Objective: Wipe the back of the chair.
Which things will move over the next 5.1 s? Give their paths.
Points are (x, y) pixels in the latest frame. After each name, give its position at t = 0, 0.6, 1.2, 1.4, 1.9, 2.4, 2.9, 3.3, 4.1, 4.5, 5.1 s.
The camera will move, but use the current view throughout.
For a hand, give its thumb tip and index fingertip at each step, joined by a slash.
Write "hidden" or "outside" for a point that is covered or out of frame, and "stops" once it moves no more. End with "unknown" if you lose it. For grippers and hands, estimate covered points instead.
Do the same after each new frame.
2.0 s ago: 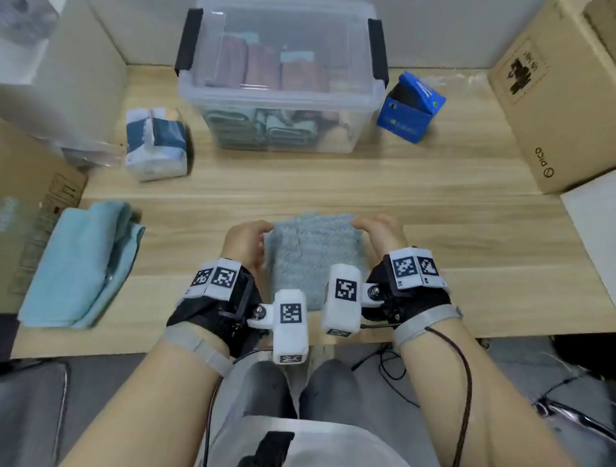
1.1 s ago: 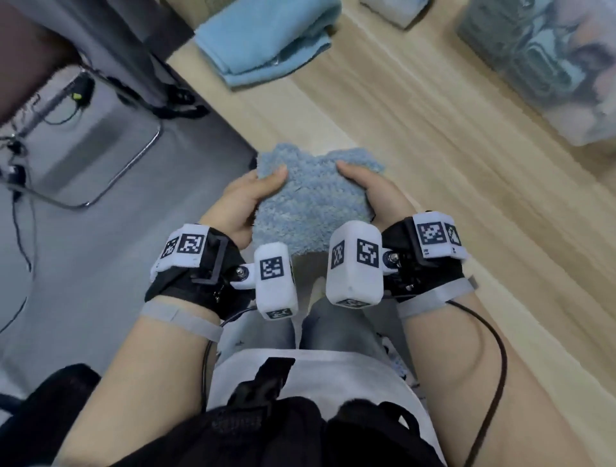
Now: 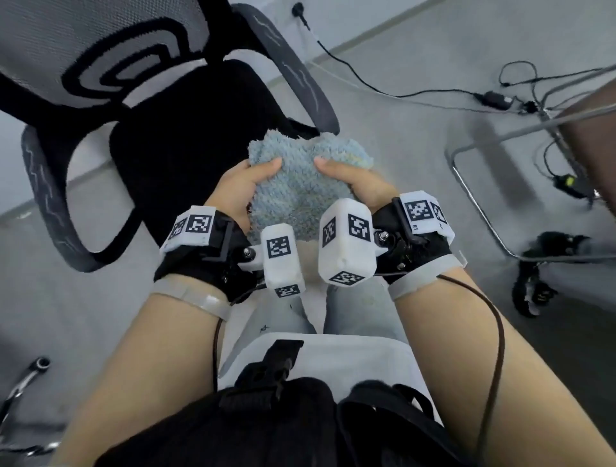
light blue fluffy cloth: (304, 183) (343, 106) (360, 86) (338, 63) (297, 134) (294, 131) (296, 137) (304, 167) (290, 106) (300, 114) (292, 91)
black mesh-back office chair: (197, 144) (197, 144) (203, 143) (203, 146) (195, 148) (196, 146) (202, 151) (202, 158) (203, 152) (198, 144) (199, 148)
left hand: (287, 164)/(285, 164) (294, 104)/(295, 101) (308, 127)/(314, 131) (305, 156)/(306, 157) (291, 161)/(294, 155) (294, 156)/(296, 156) (291, 158)/(293, 158) (274, 161)/(293, 166) (274, 145)/(296, 170) (290, 131)/(293, 122) (293, 127)/(291, 120)
right hand: (308, 163)/(308, 170) (360, 89)/(343, 95) (363, 58)/(363, 85) (331, 70)/(327, 67) (299, 151)/(289, 137) (295, 147)/(295, 143) (298, 153)/(300, 148) (310, 183)/(308, 163) (288, 122)/(294, 107) (297, 130)/(301, 117) (292, 104)/(291, 101)

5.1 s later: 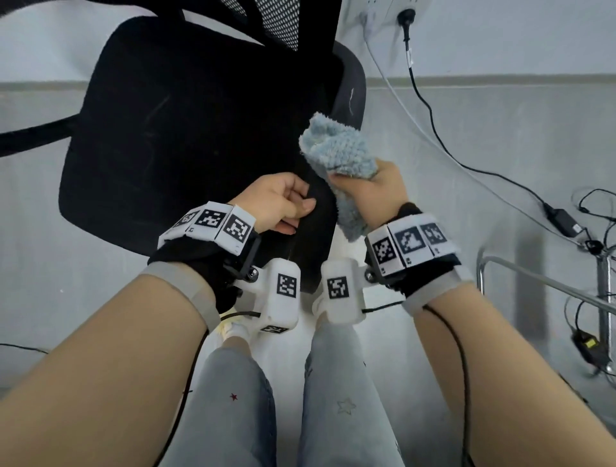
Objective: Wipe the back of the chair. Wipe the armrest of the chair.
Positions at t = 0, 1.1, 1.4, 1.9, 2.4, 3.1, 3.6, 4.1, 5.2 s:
light blue fluffy cloth: (338, 154) (324, 222) (266, 236) (39, 96) outside outside outside outside outside
black mesh-back office chair: (197, 140) (198, 144) (198, 144) (198, 144) (208, 147) (211, 146) (211, 150) (210, 148) (207, 140)
left hand: (316, 202)/(316, 195) (205, 202)/(224, 195) (104, 204)/(129, 195) outside outside outside outside outside outside
right hand: (329, 173)/(330, 163) (299, 238)/(319, 215) (233, 236)/(256, 226) (11, 86)/(46, 93) outside outside outside outside outside

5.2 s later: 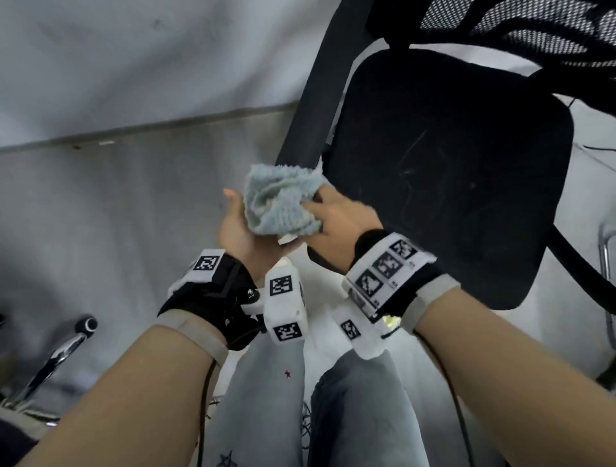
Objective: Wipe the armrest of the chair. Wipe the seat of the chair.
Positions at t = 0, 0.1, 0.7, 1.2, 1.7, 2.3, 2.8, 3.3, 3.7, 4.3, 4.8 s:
light blue fluffy cloth: (283, 199) (288, 166) (286, 184) (362, 207) (494, 206) (478, 228) (494, 197) (469, 196) (442, 227) (467, 263) (422, 217)
left hand: (233, 183)/(287, 184) (227, 183)/(288, 192) (233, 183)/(269, 196) (239, 220)/(284, 220) (390, 206)/(385, 205) (480, 225)/(474, 217) (497, 182)/(508, 172) (447, 169)/(458, 159) (459, 215)/(386, 163) (458, 250)/(447, 239) (358, 236)/(336, 186)
right hand: (291, 227)/(285, 204) (286, 193)/(289, 177) (289, 223)/(284, 197) (363, 216)/(370, 203) (547, 195)/(502, 187) (487, 223)/(481, 215) (542, 201)/(500, 193) (518, 231)/(469, 199) (475, 226)/(515, 193) (481, 239)/(489, 241) (418, 231)/(442, 188)

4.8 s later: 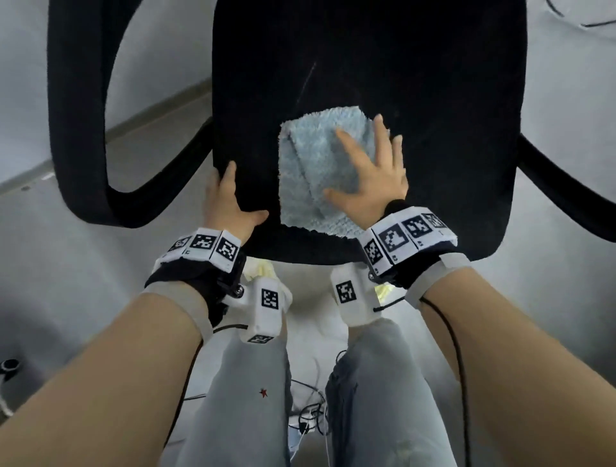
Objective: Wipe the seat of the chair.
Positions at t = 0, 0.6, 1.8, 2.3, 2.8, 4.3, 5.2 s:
light blue fluffy cloth: (325, 170) (401, 108) (278, 141) (291, 129) (346, 67) (311, 67) (402, 98)
black mesh-back office chair: (368, 96) (370, 100) (372, 107) (369, 105) (368, 112) (354, 118) (348, 110)
left hand: (269, 212)/(229, 159) (273, 224)/(234, 161) (310, 188)/(232, 135) (331, 182)/(229, 122) (322, 190)/(229, 129) (335, 157)/(286, 106) (365, 170)/(289, 86)
right hand: (325, 189)/(340, 126) (379, 144)/(392, 94) (278, 169)/(255, 137) (313, 144)/(277, 125) (353, 107)/(337, 67) (323, 91)/(300, 47) (399, 131)/(387, 77)

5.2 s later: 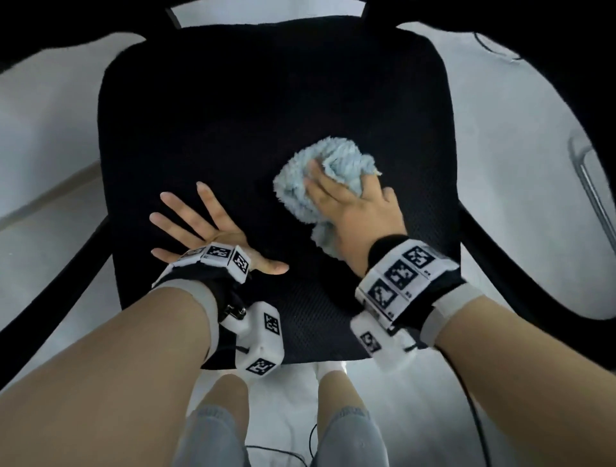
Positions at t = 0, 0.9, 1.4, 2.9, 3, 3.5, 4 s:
light blue fluffy cloth: (324, 183) (333, 215) (336, 278) (189, 296) (217, 219) (355, 277) (386, 271)
black mesh-back office chair: (281, 178) (280, 180) (291, 189) (298, 201) (295, 200) (293, 208) (293, 217)
left hand: (297, 259)/(195, 178) (293, 263)/(196, 180) (255, 287)/(183, 227) (185, 338)/(159, 340) (182, 337)/(161, 333) (183, 338)/(164, 333) (172, 339)/(125, 299)
right hand: (327, 217)/(303, 163) (329, 248)/(312, 197) (340, 308)/(320, 260) (205, 320)/(169, 288) (220, 262)/(201, 211) (340, 304)/(332, 258) (378, 306)/(374, 262)

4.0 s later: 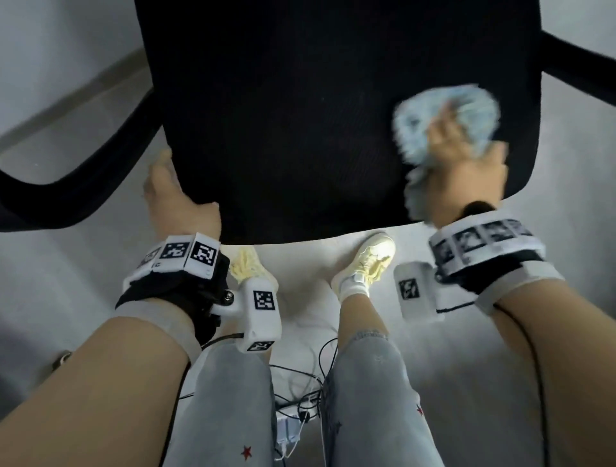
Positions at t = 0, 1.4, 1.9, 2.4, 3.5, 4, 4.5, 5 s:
light blue fluffy cloth: (445, 128) (382, 80) (392, 29) outside outside (371, 50) outside (353, 192)
black mesh-back office chair: (346, 63) (347, 53) (345, 47) (340, 34) (343, 20) (339, 20) (340, 24) (327, 15)
left hand: (214, 199)/(166, 150) (343, 194)/(261, 101) (344, 196)/(262, 102) (345, 195)/(260, 105) (345, 191)/(256, 100) (344, 189)/(254, 98) (347, 191)/(261, 100) (294, 165)/(273, 133)
right hand: (431, 170)/(431, 121) (383, 128)/(389, 93) (394, 70)/(388, 35) (435, 13)/outside (397, 30)/outside (374, 89)/(351, 43) outside (357, 225)/(329, 182)

